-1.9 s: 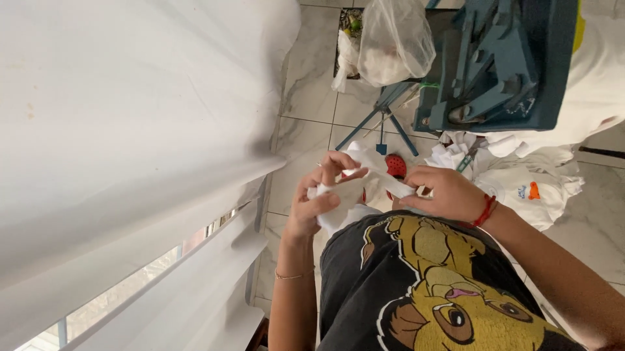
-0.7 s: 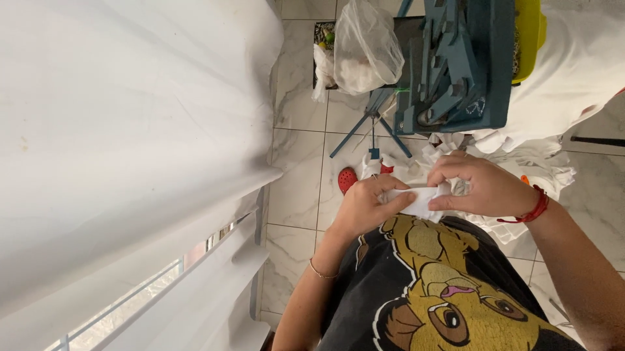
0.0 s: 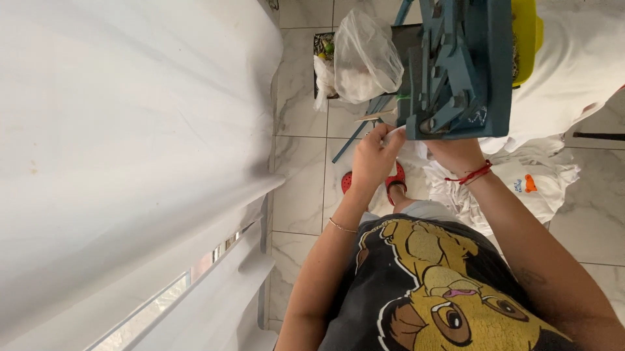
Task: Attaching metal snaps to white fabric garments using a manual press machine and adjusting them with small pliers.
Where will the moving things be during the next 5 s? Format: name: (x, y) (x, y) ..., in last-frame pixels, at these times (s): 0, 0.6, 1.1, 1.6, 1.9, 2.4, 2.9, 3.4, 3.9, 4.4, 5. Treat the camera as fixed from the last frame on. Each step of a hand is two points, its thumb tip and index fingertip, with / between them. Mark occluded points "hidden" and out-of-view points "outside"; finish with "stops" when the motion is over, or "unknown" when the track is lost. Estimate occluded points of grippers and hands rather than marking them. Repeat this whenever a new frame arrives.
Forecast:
white baby garment with orange print: (406, 144) (404, 142) (405, 155) (409, 160) (418, 182) (432, 198) (417, 193) (411, 194) (410, 190) (402, 187) (401, 195)
left hand: (401, 133)/(398, 139) (398, 136)/(393, 140) (397, 139)/(393, 142) (368, 170)/(386, 146) (359, 180)/(343, 169) (428, 198)/(417, 188) (411, 194)/(406, 189) (390, 195)/(388, 204) (388, 195)/(395, 215) (295, 207)/(302, 216) (392, 192)/(391, 192)
right hand: (414, 133)/(421, 134) (421, 137)/(437, 136) (417, 149)/(429, 145) (443, 148)/(442, 151) (467, 170)/(456, 166) (450, 197)/(435, 187) (441, 192)/(432, 185) (433, 189)/(425, 182) (431, 192)/(422, 173) (428, 186)/(422, 175) (411, 187)/(410, 181)

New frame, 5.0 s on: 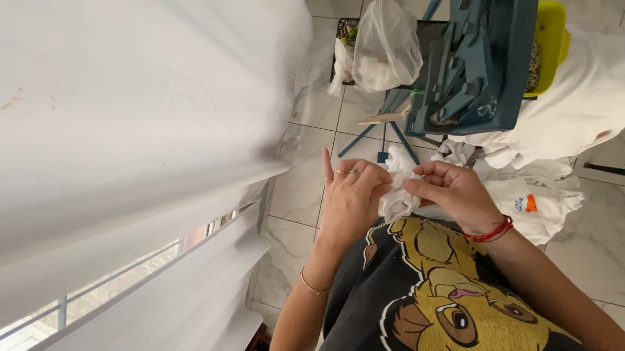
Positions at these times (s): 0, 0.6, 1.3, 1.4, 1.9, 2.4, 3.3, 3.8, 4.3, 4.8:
white baby garment with orange print: (398, 185) (392, 175) (389, 181) (383, 181) (379, 184) (360, 176) (380, 179) (394, 188) (431, 187) (426, 183)
left hand: (390, 180)/(388, 179) (397, 198)/(387, 191) (377, 195)/(385, 201) (380, 196)/(388, 202) (359, 210)/(357, 210) (332, 183)/(322, 176) (389, 176)/(377, 169) (397, 168)/(398, 169) (423, 180)/(423, 182) (425, 177)/(428, 177)
right hand: (409, 180)/(410, 174) (408, 177)/(407, 172) (400, 180)/(404, 173) (393, 189)/(397, 178) (419, 167)/(415, 165) (402, 162)/(393, 157) (392, 170)/(383, 172) (397, 182)/(405, 167) (481, 116)/(474, 126) (486, 62)/(483, 73)

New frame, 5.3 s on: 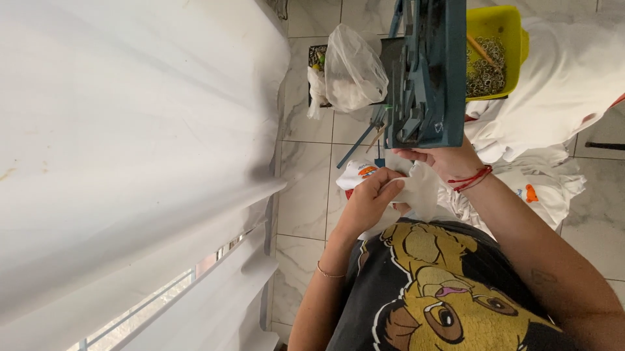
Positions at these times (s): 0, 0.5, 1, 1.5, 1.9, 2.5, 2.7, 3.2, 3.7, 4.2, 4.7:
white baby garment with orange print: (408, 193) (413, 200) (408, 199) (406, 198) (401, 198) (395, 193) (402, 196) (395, 167) (386, 164) stops
left hand: (402, 189)/(405, 187) (404, 190)/(401, 199) (403, 189)/(403, 197) (401, 187)/(401, 194) (394, 187)/(398, 185) (391, 183)/(394, 180) (387, 178)/(391, 176) (382, 144)/(382, 146) (380, 142)/(378, 143) (382, 145)/(379, 146) (378, 161)/(375, 165)
right hand: (426, 135)/(405, 125) (467, 86)/(462, 85) (468, 85)/(464, 85) (472, 78)/(474, 77) (421, 119)/(426, 132) (405, 154)/(406, 148) (403, 182)/(402, 179) (394, 146)/(399, 146) (399, 148)/(405, 143) (420, 159)/(424, 153) (403, 164)/(407, 161)

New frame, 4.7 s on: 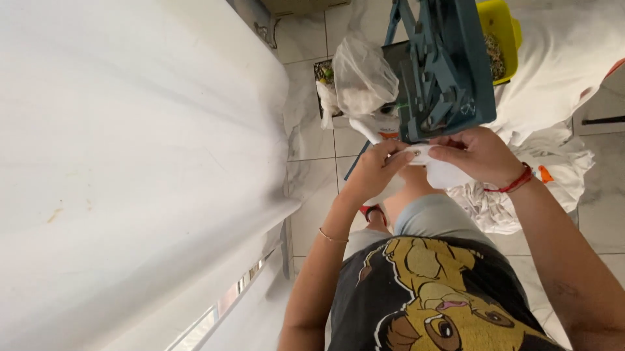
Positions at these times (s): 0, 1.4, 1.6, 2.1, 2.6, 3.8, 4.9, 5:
white baby garment with orange print: (420, 162) (475, 184) (468, 176) (518, 171) (490, 175) (481, 173) (458, 182) (459, 182)
small green-handled snips: hidden (485, 162) (482, 161) (542, 191) (521, 226) (529, 232) (526, 236) (528, 238)
left hand: (410, 156)/(406, 161) (463, 187)/(461, 195) (460, 178)/(460, 186) (502, 175)/(494, 185) (493, 193)/(484, 194) (502, 208)/(487, 211) (473, 210)/(497, 223) (482, 209)/(497, 225)
right hand: (433, 157)/(435, 154) (476, 167)/(491, 165) (482, 169)/(486, 161) (552, 188)/(533, 189) (507, 208)/(510, 226) (522, 216)/(521, 244) (522, 225)/(525, 255) (523, 225)/(529, 254)

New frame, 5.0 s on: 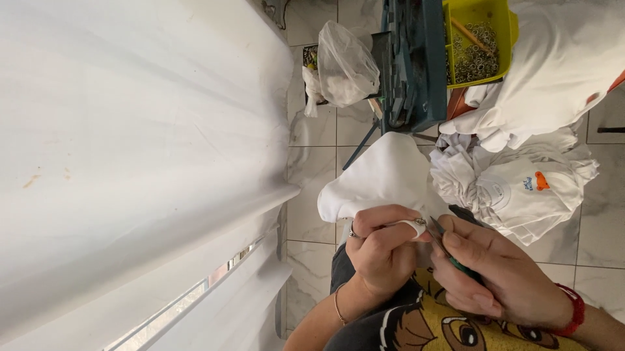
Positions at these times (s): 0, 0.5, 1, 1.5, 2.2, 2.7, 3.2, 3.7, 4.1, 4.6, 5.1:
white baby garment with orange print: (386, 183) (389, 187) (426, 222) (412, 213) (398, 211) (409, 209) (408, 210) (412, 214) stops
small green-handled snips: (451, 248) (464, 257) (477, 219) (465, 217) (471, 239) (482, 250) (483, 260) (465, 264) (468, 266) (455, 266) (455, 273)
left hand: (407, 214)/(414, 232) (411, 219)/(416, 235) (418, 225)/(420, 222) (432, 256)/(426, 226) (410, 236)/(427, 237) (421, 248)/(438, 253) (428, 251)/(437, 253) (440, 258)/(438, 263) (441, 262)/(438, 265) (436, 256)/(438, 262) (436, 255)/(437, 264)
right hand: (446, 234)/(448, 264) (450, 237)/(455, 265) (445, 232)/(436, 205) (439, 240)/(450, 229) (457, 248)/(440, 213) (462, 256)/(454, 256) (462, 266)/(461, 268) (463, 276)/(476, 278) (460, 282)/(471, 279) (445, 278)/(472, 278) (453, 293)/(476, 276)

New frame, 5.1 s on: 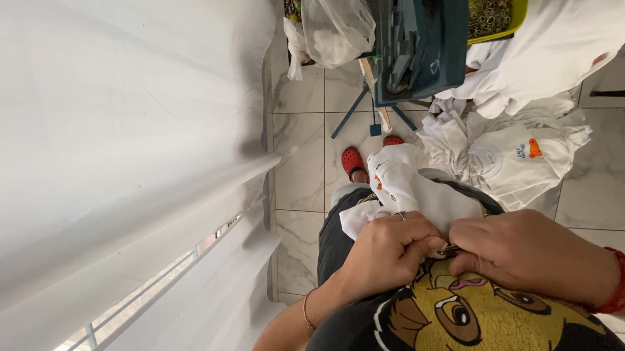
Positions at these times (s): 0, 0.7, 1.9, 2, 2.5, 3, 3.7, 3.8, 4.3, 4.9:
white baby garment with orange print: (410, 193) (409, 195) (409, 196) (410, 196) (410, 196) (398, 165) (387, 214) (377, 216) (376, 200) (382, 198)
small green-handled snips: (452, 251) (450, 254) (455, 234) (455, 234) (457, 229) (470, 198) (450, 179) (448, 186) (428, 247) (433, 249)
left hand: (437, 237)/(437, 246) (434, 239)/(434, 248) (430, 228)/(434, 235) (430, 228)/(434, 235) (427, 224)/(433, 233) (423, 229)/(424, 201) (379, 230)/(369, 227) (373, 238)/(353, 245) (378, 219)/(383, 210) (384, 218)/(385, 206)
right hand: (449, 272)/(474, 254) (446, 269)/(474, 256) (453, 245)/(484, 258) (452, 245)/(481, 258) (454, 237)/(482, 253) (428, 202)/(429, 191) (432, 188)/(412, 160) (432, 203)/(425, 195) (409, 232)/(414, 246) (410, 235)/(421, 253)

